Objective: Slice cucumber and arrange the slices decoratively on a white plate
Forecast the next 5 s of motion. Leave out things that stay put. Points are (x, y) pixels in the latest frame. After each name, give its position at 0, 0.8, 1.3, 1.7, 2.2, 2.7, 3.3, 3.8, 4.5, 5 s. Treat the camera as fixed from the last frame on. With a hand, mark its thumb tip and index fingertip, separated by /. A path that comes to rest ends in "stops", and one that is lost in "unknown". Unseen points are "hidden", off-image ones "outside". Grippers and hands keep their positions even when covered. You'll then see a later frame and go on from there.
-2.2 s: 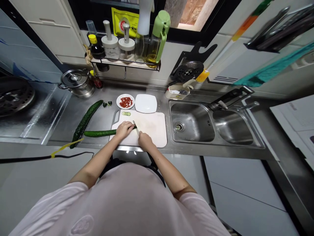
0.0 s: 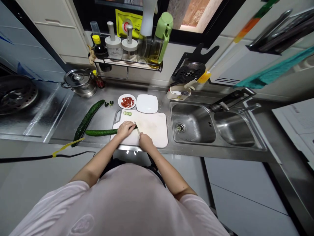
kitchen knife with black handle: (138, 130) (137, 129) (137, 127) (136, 128) (137, 129) (135, 125) (137, 129) (139, 133) (143, 134) (145, 135)
right hand: (142, 139)/(141, 137) (141, 138)/(140, 136) (140, 138)/(139, 135) (141, 138)/(139, 136) (141, 140)/(140, 137) (139, 135)/(138, 132) (141, 140)/(140, 137) (143, 144)/(142, 141) (149, 141)/(147, 139) (150, 139)/(148, 133)

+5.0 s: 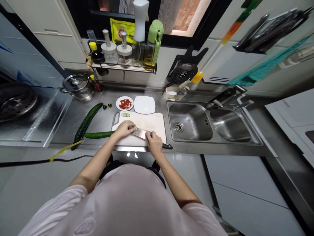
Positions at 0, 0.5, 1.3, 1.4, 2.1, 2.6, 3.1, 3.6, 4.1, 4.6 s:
kitchen knife with black handle: (143, 135) (146, 135) (147, 133) (147, 133) (147, 133) (147, 132) (156, 126) (146, 122) (138, 123) (136, 125)
thin cucumber slice: (136, 129) (131, 120) (130, 115) stops
left hand: (136, 129)/(136, 126) (131, 121)/(130, 120) (129, 115)/(129, 113) (130, 116)/(129, 115) (129, 117)/(128, 113) (128, 117)/(127, 114) (121, 125)/(119, 123) (129, 127)/(130, 126) (133, 127)/(134, 127) (133, 128)/(134, 127)
right hand: (149, 138)/(146, 133) (153, 142)/(151, 136) (154, 140)/(152, 135) (154, 140)/(152, 135) (154, 140)/(152, 135) (154, 139)/(152, 135) (156, 133)/(154, 136) (148, 129)/(146, 131) (141, 130)/(141, 130) (139, 132)/(139, 131)

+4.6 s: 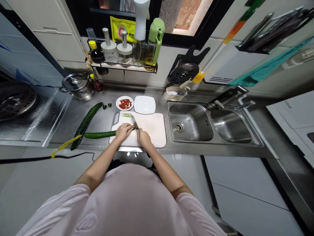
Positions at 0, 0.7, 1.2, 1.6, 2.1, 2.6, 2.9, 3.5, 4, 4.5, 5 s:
right hand: (139, 133)/(139, 132) (140, 137)/(139, 136) (142, 141)/(141, 139) (141, 139)/(139, 136) (141, 139)/(139, 136) (141, 139)/(139, 136) (140, 135)/(138, 132) (141, 139)/(139, 136) stops

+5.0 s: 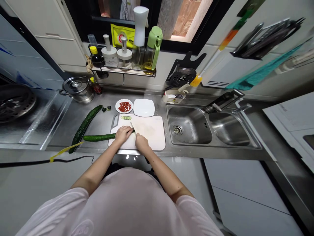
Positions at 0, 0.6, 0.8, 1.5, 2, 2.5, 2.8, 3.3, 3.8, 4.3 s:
kitchen knife with black handle: (133, 130) (135, 131) (134, 130) (133, 129) (135, 134) (133, 128) (134, 131) (133, 130) (134, 132) (136, 136)

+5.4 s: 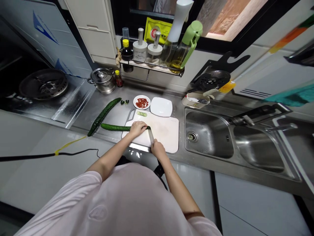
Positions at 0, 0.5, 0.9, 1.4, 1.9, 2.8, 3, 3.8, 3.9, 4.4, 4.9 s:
kitchen knife with black handle: (151, 136) (157, 132) (159, 132) (159, 137) (159, 137) (160, 137) (161, 137) (166, 134) (172, 131) (164, 122) (153, 122)
thin cucumber slice: hidden (155, 128) (156, 127) (154, 131) (149, 119) (147, 115) stops
left hand: (146, 127)/(147, 127) (145, 124)/(146, 122) (146, 120)/(147, 120) (153, 131)/(154, 130) (148, 120)/(147, 119) (144, 114)/(147, 114) (145, 115)/(147, 114) (141, 114)/(142, 112) (140, 117)/(142, 114) (142, 127)/(144, 126) (145, 127)/(146, 126)
right hand: (154, 145)/(154, 144) (163, 141)/(162, 139) (167, 141)/(166, 133) (165, 142)/(163, 136) (168, 145)/(166, 138) (169, 146)/(167, 139) (169, 146)/(167, 140) (172, 143)/(171, 137) (174, 141)/(172, 136) (164, 130)/(161, 132) (154, 129)/(153, 131)

